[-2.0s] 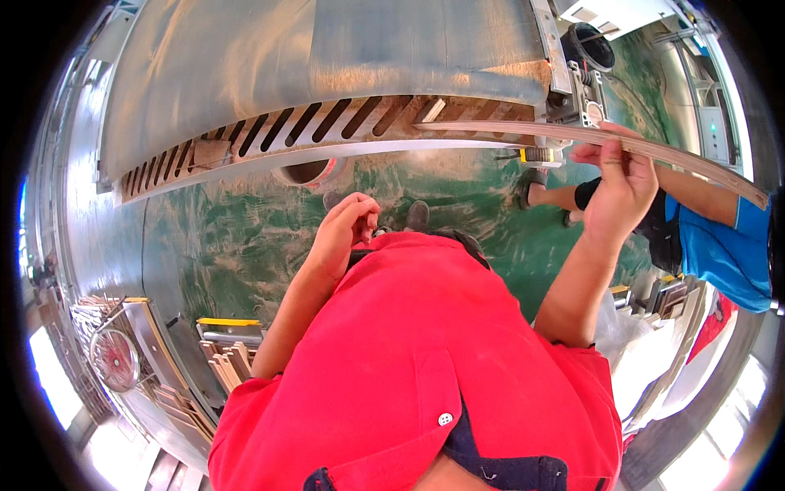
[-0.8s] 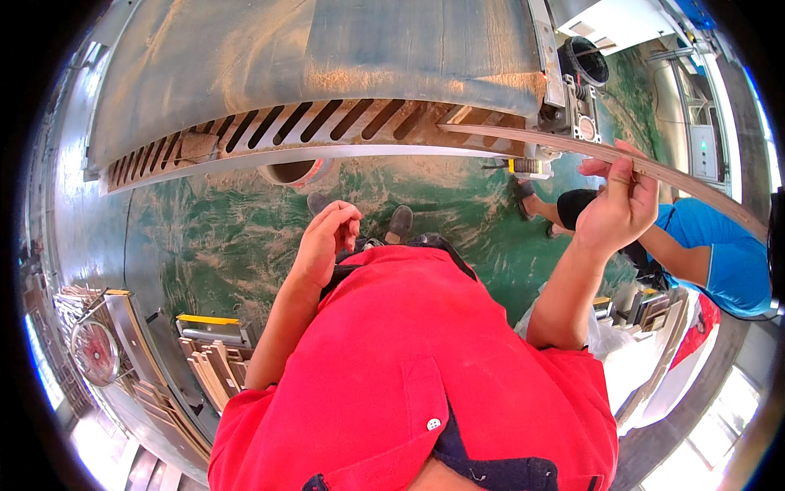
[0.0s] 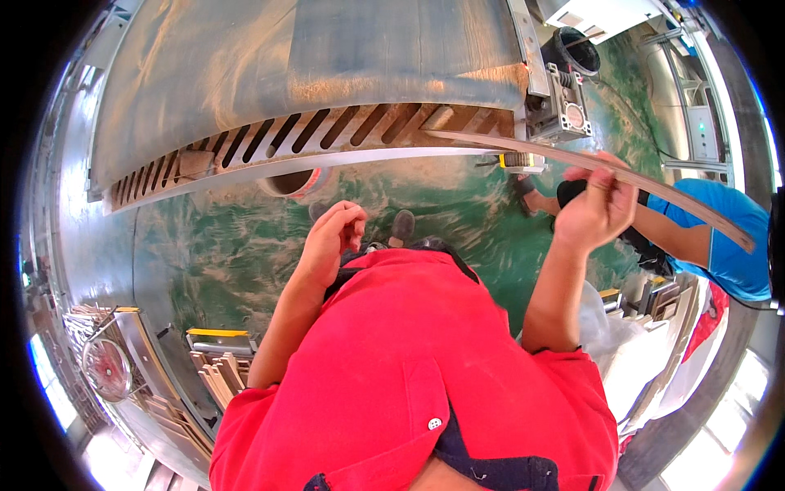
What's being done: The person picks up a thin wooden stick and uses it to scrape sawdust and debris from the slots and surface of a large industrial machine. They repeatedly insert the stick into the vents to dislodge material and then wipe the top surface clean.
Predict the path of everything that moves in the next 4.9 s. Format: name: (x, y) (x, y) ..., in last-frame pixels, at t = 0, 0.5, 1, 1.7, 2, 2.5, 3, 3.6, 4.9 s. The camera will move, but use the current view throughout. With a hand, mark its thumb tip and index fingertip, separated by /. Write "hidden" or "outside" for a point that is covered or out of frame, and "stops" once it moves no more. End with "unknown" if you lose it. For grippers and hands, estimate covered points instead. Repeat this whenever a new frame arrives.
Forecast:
long thin wooden stick: (589, 163) (609, 163) (585, 175) (629, 167) (632, 173) (613, 183) (620, 168) (585, 167) (557, 142)
left hand: (353, 211)/(359, 219) (350, 215)/(357, 224) (356, 209)/(363, 218) (352, 206)/(361, 214) (351, 202)/(359, 211) (363, 194)/(372, 204) (357, 207)/(366, 217) (354, 205)/(362, 216) (342, 199)/(350, 207)
right hand: (601, 163)/(601, 152) (628, 167)/(626, 153) (596, 173)/(595, 166) (652, 171)/(651, 161) (656, 177)/(655, 169) (650, 195)/(648, 188) (652, 175)/(650, 166) (614, 176)/(611, 170) (589, 146)/(583, 140)

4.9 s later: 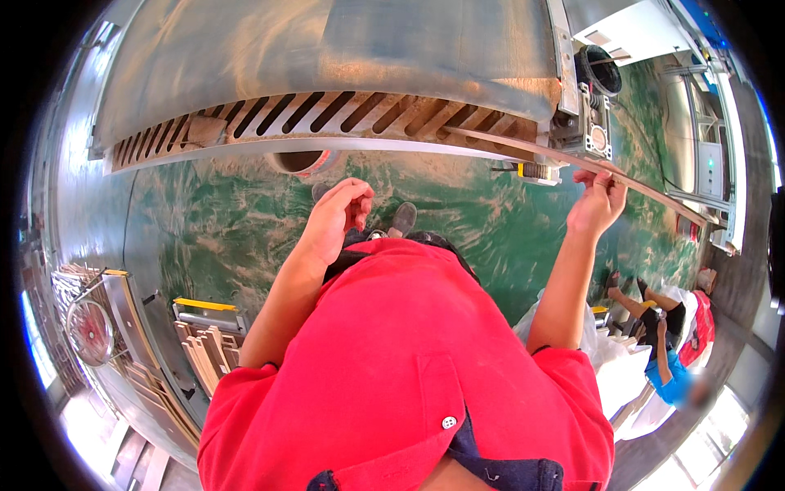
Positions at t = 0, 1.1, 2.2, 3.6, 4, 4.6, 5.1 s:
long thin wooden stick: (579, 161) (618, 166) (566, 111) (535, 126) (573, 122) (533, 79) (545, 107)
left hand: (360, 186)/(367, 196) (362, 185)/(369, 195) (338, 188)/(345, 196) (336, 176)/(345, 184) (343, 179)/(350, 188) (334, 183)/(343, 191) (323, 186)/(330, 194)
right hand: (609, 170)/(604, 163) (663, 179)/(659, 171) (575, 105)/(571, 99) (550, 126)/(545, 121) (600, 123)/(596, 115) (534, 73)/(532, 68) (557, 103)/(552, 99)

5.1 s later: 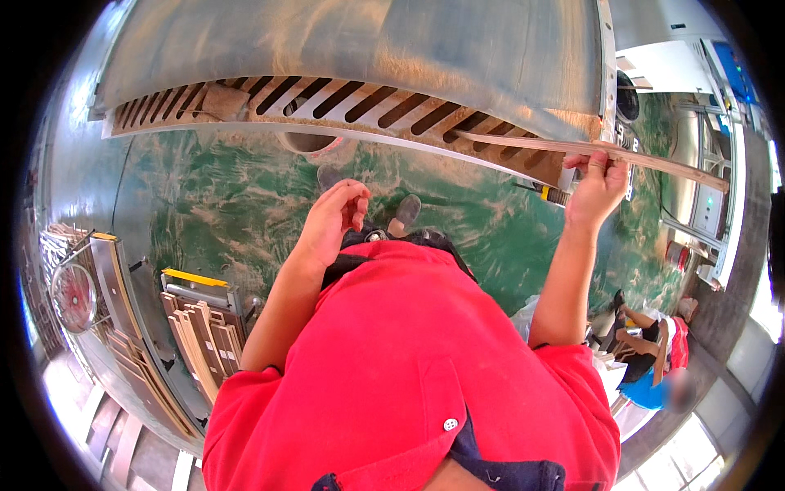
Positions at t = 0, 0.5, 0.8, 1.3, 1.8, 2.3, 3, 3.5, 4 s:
long thin wooden stick: (589, 150) (574, 167) (597, 181) (594, 138) (638, 224) (624, 210) (628, 222) (636, 215) (639, 226)
left hand: (357, 187)/(364, 197) (361, 192)/(370, 201) (367, 189)/(374, 198) (358, 191)/(365, 200) (363, 186)/(371, 196) (375, 184)/(383, 194) (386, 183)/(393, 193) (384, 180)/(390, 192) (382, 187)/(388, 198)
right hand: (601, 149)/(597, 144) (584, 169)/(582, 164) (601, 181)/(600, 175) (583, 134)/(579, 130) (666, 239)/(667, 228) (626, 206)/(626, 201) (632, 217)/(630, 211) (655, 227)/(654, 220) (653, 234)/(654, 227)

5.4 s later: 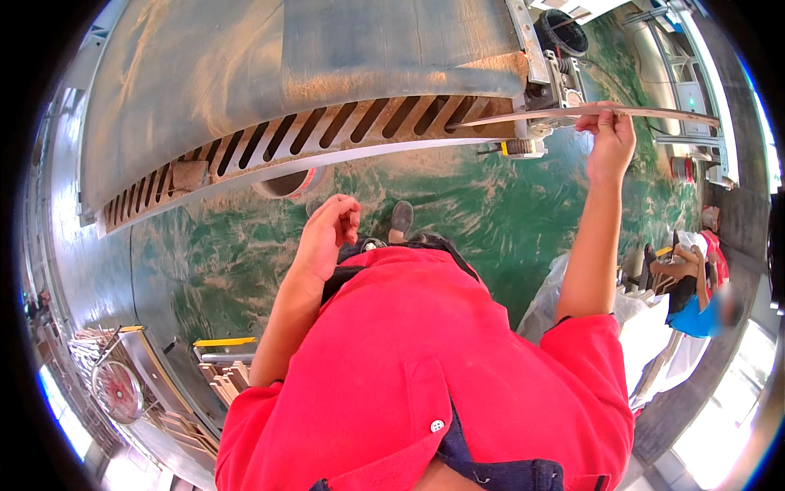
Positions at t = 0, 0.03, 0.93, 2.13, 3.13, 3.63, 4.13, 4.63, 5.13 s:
long thin wooden stick: (586, 110) (589, 111) (558, 90) (573, 123) (537, 95) (482, 39) (468, 39) (525, 74) (529, 77)
left hand: (347, 202)/(355, 210) (346, 201)/(354, 210) (333, 205)/(342, 212) (334, 184)/(342, 192) (325, 192)/(333, 199) (312, 197)/(321, 203) (306, 192)/(314, 198) (312, 184)/(321, 190) (312, 175)/(321, 182)
right hand: (604, 108)/(597, 104) (615, 111)/(608, 107) (575, 85)/(570, 82) (607, 129)/(604, 122) (587, 86)/(580, 80) (492, 18)/(494, 14) (443, 52)/(446, 47) (542, 67)/(536, 65) (558, 73)/(552, 65)

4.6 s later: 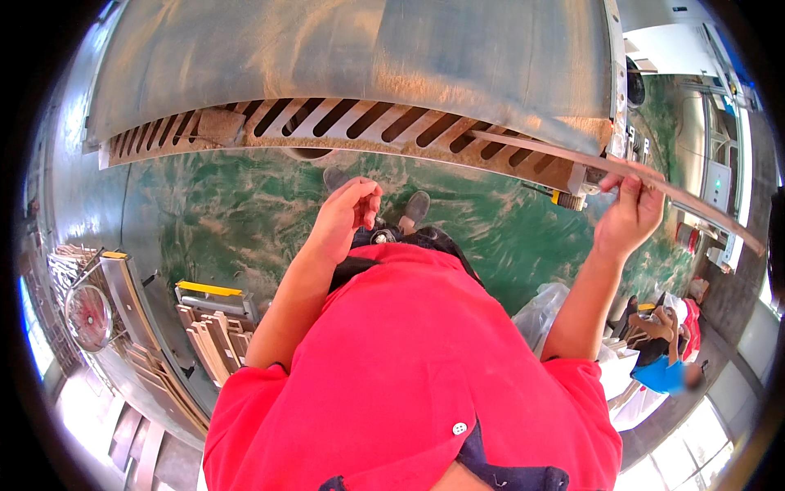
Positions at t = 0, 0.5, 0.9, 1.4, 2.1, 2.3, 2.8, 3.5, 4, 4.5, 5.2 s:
long thin wooden stick: (619, 169) (616, 165) (603, 168) (609, 167) (601, 183) (611, 184) (603, 188) (577, 183) (605, 181) (582, 183) (603, 200)
left hand: (367, 187)/(375, 195) (369, 176)/(378, 187) (375, 175)/(383, 185) (401, 172)/(406, 182) (435, 175)/(436, 174) (504, 166)/(504, 143) (508, 160)/(499, 158) (464, 154)/(465, 152) (492, 155)/(489, 151) (465, 156)/(462, 154) (490, 150)/(488, 148)
right hand: (636, 172)/(632, 167) (642, 176)/(640, 165) (638, 178)/(636, 170) (643, 175)/(639, 169) (633, 191)/(631, 185) (635, 192)/(632, 185) (638, 202)/(634, 191) (591, 186)/(586, 178) (621, 186)/(619, 176) (588, 180)/(587, 173) (609, 203)/(608, 195)

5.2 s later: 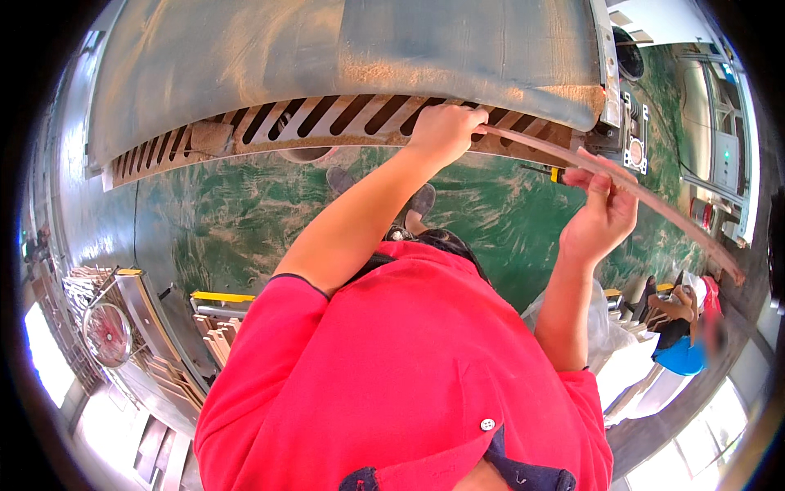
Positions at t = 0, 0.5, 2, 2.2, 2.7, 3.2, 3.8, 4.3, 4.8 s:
long thin wooden stick: (601, 171) (566, 155) (623, 170) (595, 129) (648, 190) (698, 233) (594, 139) (235, 83) (553, 173)
left hand: (478, 130)/(476, 128) (446, 133)/(447, 133) (498, 145)/(491, 138) (474, 139)/(466, 132) (477, 159)/(475, 139) (349, 212)/(350, 202) (231, 203)/(236, 197) (207, 206)/(214, 201) (207, 198)/(214, 192)
right hand: (605, 171)/(604, 162) (578, 155)/(575, 146) (627, 166)/(625, 158) (585, 131)/(580, 128) (659, 190)/(655, 180) (712, 239)/(709, 225) (570, 147)/(558, 129) (231, 81)/(234, 72) (597, 184)/(589, 156)

